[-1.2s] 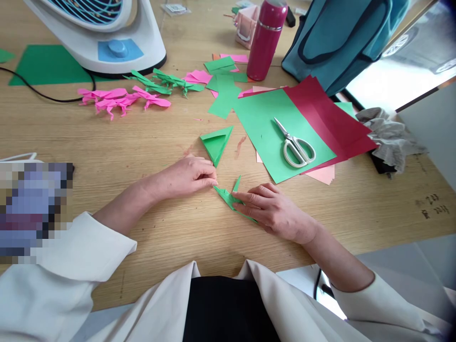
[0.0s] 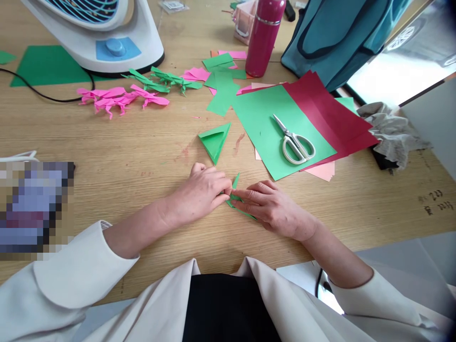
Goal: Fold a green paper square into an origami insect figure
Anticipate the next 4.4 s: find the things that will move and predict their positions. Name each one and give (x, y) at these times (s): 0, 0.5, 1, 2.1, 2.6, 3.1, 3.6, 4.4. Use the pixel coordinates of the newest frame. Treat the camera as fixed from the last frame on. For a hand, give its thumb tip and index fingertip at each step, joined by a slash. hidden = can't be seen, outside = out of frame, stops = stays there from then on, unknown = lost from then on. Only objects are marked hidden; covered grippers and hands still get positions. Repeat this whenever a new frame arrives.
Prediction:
left hand: (228, 195)/(224, 199) (227, 198)/(224, 202) (225, 198)/(227, 202) (223, 209)/(233, 203) (220, 212)/(231, 203) (219, 212)/(229, 205) (214, 213)/(223, 209) (222, 203)/(217, 206)
right hand: (249, 211)/(230, 204) (250, 211)/(231, 204) (248, 212)/(233, 206) (248, 212)/(235, 205) (248, 210)/(235, 204) (245, 213)/(230, 202) (240, 214)/(230, 204) (243, 212)/(228, 207)

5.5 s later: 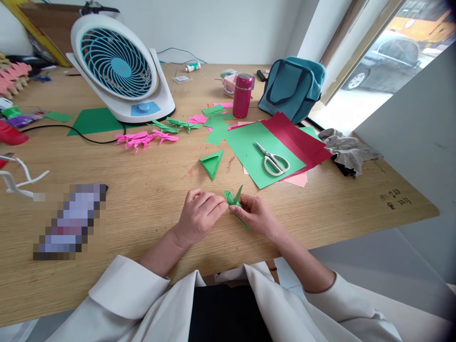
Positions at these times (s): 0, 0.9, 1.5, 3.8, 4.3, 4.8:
green origami insect in progress: (234, 200) (228, 199) (222, 199) (213, 198) (207, 196) (207, 195)
left hand: (223, 204)/(227, 207) (219, 201)/(216, 204) (217, 200)/(213, 204) (214, 196)/(209, 200) (213, 195)/(207, 198) (208, 193)/(203, 198)
right hand: (230, 205)/(240, 214) (222, 203)/(229, 207) (217, 204)/(224, 209) unknown

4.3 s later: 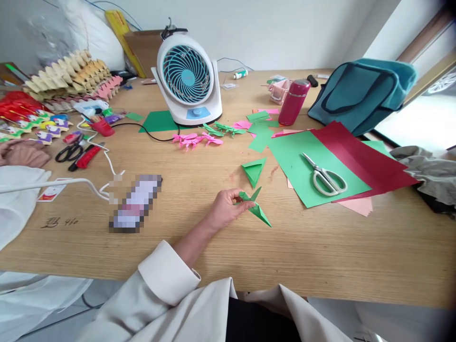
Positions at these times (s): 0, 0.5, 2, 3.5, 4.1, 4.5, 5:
green origami insect in progress: (253, 204) (254, 204) (249, 189) (235, 180) (228, 174) (219, 167) (219, 170)
white-handled scissors: (321, 174) (321, 174) (321, 174) (324, 171) (295, 176) (258, 209) (256, 214)
left hand: (261, 206)/(252, 207) (256, 203)/(249, 205) (258, 199)/(249, 204) (247, 188)/(239, 191) (241, 183)/(234, 185) (230, 176)/(226, 179) (229, 178)/(225, 179)

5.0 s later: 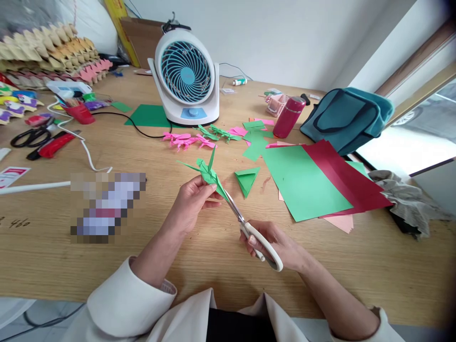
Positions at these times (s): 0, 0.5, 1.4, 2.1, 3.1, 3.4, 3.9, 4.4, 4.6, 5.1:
green origami insect in progress: (211, 177) (211, 178) (210, 176) (213, 179) (216, 181) stops
left hand: (221, 186)/(216, 187) (221, 186)/(215, 188) (221, 186)/(215, 188) (224, 188)/(220, 190) (229, 192)/(223, 194) (222, 185)/(218, 191) stops

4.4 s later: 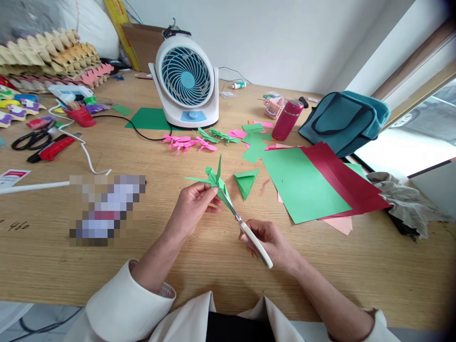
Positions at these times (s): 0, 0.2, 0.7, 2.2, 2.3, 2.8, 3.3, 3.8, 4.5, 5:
green origami insect in progress: (218, 184) (218, 184) (218, 184) (236, 199) (240, 202) (243, 209) stops
white-handled scissors: (243, 226) (243, 225) (243, 225) (310, 197) stops
left hand: (223, 188)/(218, 194) (223, 189)/(219, 195) (224, 188)/(219, 194) (238, 202)/(227, 212) (241, 205)/(230, 215) (246, 210)/(241, 214) (249, 212)/(240, 216) stops
right hand: (236, 236)/(246, 244) (237, 235)/(245, 244) (236, 236)/(248, 244) (257, 213)/(252, 207) (252, 218)/(244, 213) (254, 223)/(245, 224) (253, 225)/(242, 223) (250, 221)/(246, 221) (247, 213)/(253, 213) (247, 214)/(251, 213)

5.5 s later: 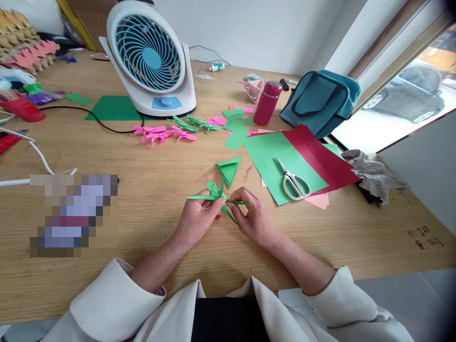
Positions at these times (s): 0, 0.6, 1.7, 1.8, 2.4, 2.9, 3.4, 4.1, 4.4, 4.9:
green origami insect in progress: (221, 198) (222, 197) (220, 195) (220, 195) (220, 194) (224, 194) (225, 195) (224, 196) (227, 198) (230, 199)
right hand: (230, 204)/(231, 207) (230, 200)/(237, 195) (228, 199)/(233, 201) (228, 198)/(233, 202) (227, 197)/(230, 203) (228, 196)/(230, 202) (228, 198)/(231, 203) (228, 198)/(232, 200) (229, 197)/(230, 201) (227, 202)/(235, 203)

